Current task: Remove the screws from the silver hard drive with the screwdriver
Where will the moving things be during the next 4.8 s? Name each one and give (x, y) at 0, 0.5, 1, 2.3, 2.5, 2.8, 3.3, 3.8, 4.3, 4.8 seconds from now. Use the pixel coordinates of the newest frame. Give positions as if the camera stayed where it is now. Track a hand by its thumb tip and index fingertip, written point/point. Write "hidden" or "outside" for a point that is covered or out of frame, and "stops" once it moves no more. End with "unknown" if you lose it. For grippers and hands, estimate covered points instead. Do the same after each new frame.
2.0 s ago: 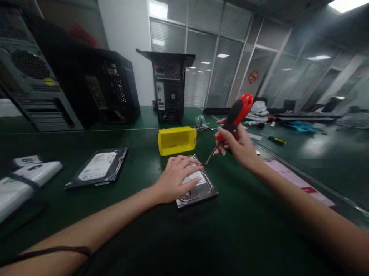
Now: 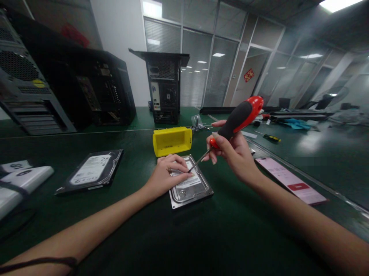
left hand: (192, 176)/(191, 175) (184, 162)/(190, 167) (183, 162)/(190, 167) (182, 161)/(189, 167) stops

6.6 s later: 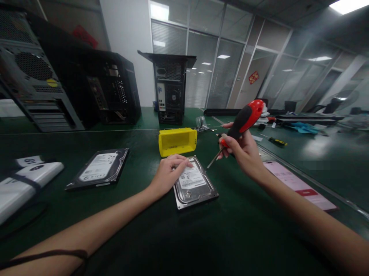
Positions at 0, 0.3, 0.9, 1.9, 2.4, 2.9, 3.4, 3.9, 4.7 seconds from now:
red and black screwdriver: (236, 129) (235, 129) (234, 129) (217, 128) (207, 129) (221, 128) (228, 128) (223, 127) (216, 126)
right hand: (224, 137)/(223, 124) (223, 139)/(222, 126) (220, 139)/(220, 126) (211, 115)/(217, 115) (192, 122)/(206, 114) (227, 102)/(223, 114) (240, 98)/(227, 115) unknown

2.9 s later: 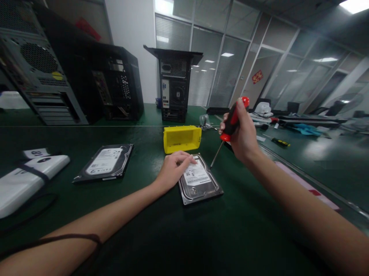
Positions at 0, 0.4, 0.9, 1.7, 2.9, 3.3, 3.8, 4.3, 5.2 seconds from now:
left hand: (191, 158)/(197, 164) (208, 169)/(210, 164) (215, 168)/(215, 172) (215, 166)/(214, 172) (215, 182)/(216, 174) stops
right hand: (237, 100)/(232, 112) (252, 97)/(236, 113) unknown

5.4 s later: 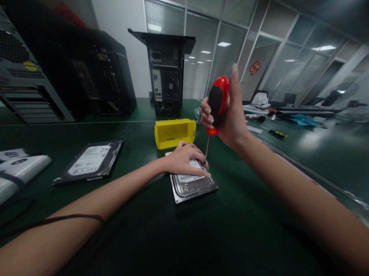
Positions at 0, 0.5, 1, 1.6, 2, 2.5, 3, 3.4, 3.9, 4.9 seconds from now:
right hand: (235, 68)/(209, 105) (245, 64)/(208, 105) (245, 68)/(210, 95) (245, 66)/(206, 92) (226, 74)/(209, 93) (223, 78)/(216, 97) (244, 69)/(204, 86) (234, 71)/(204, 87) (222, 77)/(208, 84) (228, 70)/(204, 88)

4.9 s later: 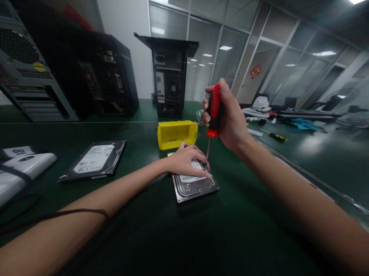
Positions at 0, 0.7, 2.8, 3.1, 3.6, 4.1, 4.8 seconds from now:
red and black screwdriver: (215, 117) (221, 119) (222, 118) (224, 118) (223, 118) (225, 115) (224, 115)
right hand: (232, 78)/(209, 93) (216, 87)/(227, 93) (255, 75)/(215, 98) (254, 74)/(222, 100) (260, 69)/(218, 104) (247, 72)/(222, 93) (248, 74)/(222, 90)

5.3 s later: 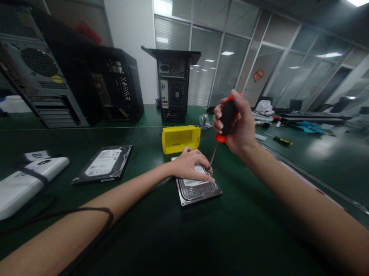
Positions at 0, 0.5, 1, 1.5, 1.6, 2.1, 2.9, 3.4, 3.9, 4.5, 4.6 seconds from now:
right hand: (241, 89)/(224, 104) (235, 93)/(221, 101) (225, 97)/(227, 100) (225, 95)/(227, 103) (225, 95)/(225, 103) (224, 93)/(217, 105) (229, 93)/(214, 105) (218, 100)/(216, 102) (211, 105)/(221, 102) (216, 100)/(223, 104) (225, 94)/(222, 103)

